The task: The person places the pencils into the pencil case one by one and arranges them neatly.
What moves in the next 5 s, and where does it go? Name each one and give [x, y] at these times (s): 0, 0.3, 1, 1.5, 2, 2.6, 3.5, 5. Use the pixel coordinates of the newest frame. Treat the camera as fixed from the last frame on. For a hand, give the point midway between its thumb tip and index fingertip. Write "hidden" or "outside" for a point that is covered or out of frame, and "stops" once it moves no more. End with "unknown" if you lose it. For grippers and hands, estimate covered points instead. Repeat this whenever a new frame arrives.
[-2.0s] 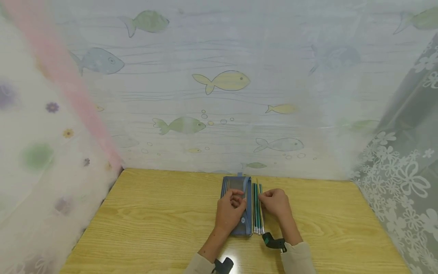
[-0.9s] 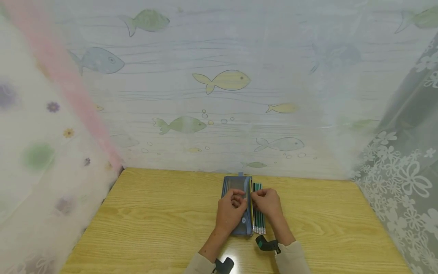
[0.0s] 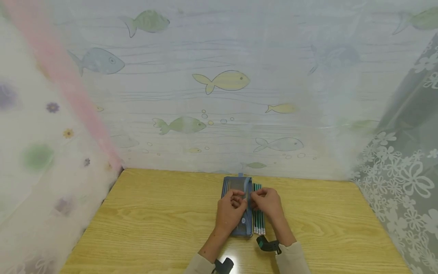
teal striped pencil: hidden [263, 210] [263, 210] [263, 209] [266, 209] [267, 208] [256, 205] [248, 204]
right hand: [250, 195] [254, 194] [263, 200] [264, 207] [263, 207] [265, 207] [255, 201] [247, 198]

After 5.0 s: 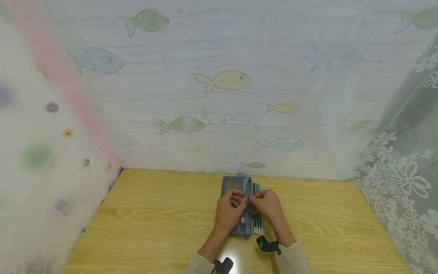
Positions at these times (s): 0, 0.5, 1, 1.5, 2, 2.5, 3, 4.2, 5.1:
teal striped pencil: [261, 216] [261, 216] [261, 216] [264, 210] [265, 210] [264, 208] [258, 207] [250, 206] hidden
right hand: [248, 199] [256, 199] [260, 203] [262, 208] [262, 207] [261, 206] [256, 203] [249, 200] [253, 198]

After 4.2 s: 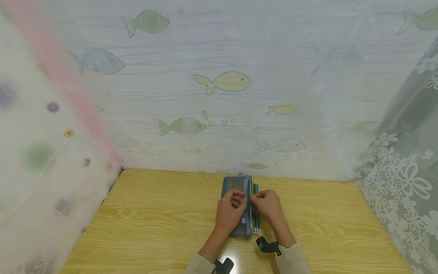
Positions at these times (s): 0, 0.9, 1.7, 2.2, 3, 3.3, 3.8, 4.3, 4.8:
teal striped pencil: [259, 214] [259, 214] [259, 214] [262, 209] [264, 210] [264, 209] [258, 207] [252, 206] [250, 205]
right hand: [249, 200] [254, 198] [259, 202] [259, 206] [261, 206] [261, 206] [255, 201] [251, 198] [250, 197]

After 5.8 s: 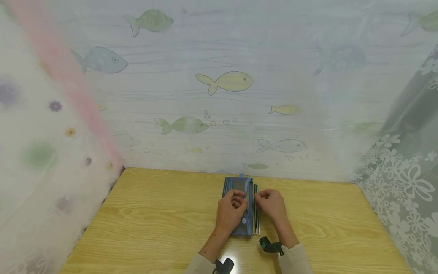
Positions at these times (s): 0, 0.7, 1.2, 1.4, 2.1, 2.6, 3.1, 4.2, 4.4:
teal striped pencil: [259, 210] [259, 210] [260, 209] [262, 210] [264, 210] [259, 208] [254, 207] [251, 206] [250, 206]
right hand: [254, 196] [259, 203] [259, 206] [259, 207] [260, 207] [257, 205] [253, 201] stops

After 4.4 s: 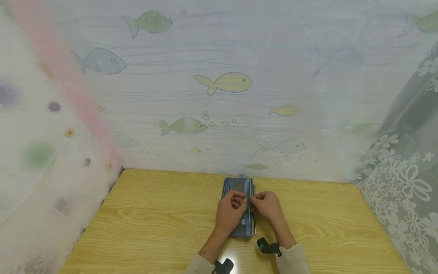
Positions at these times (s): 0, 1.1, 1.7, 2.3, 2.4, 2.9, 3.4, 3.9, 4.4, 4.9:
right hand: [249, 200] [254, 202] [255, 207] [260, 208] [259, 208] [258, 209] [255, 208] [255, 211] [253, 207] [251, 208]

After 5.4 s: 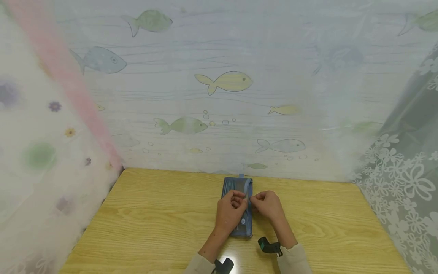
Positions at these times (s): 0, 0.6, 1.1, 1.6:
right hand: [250, 201] [254, 199] [260, 200] [270, 203]

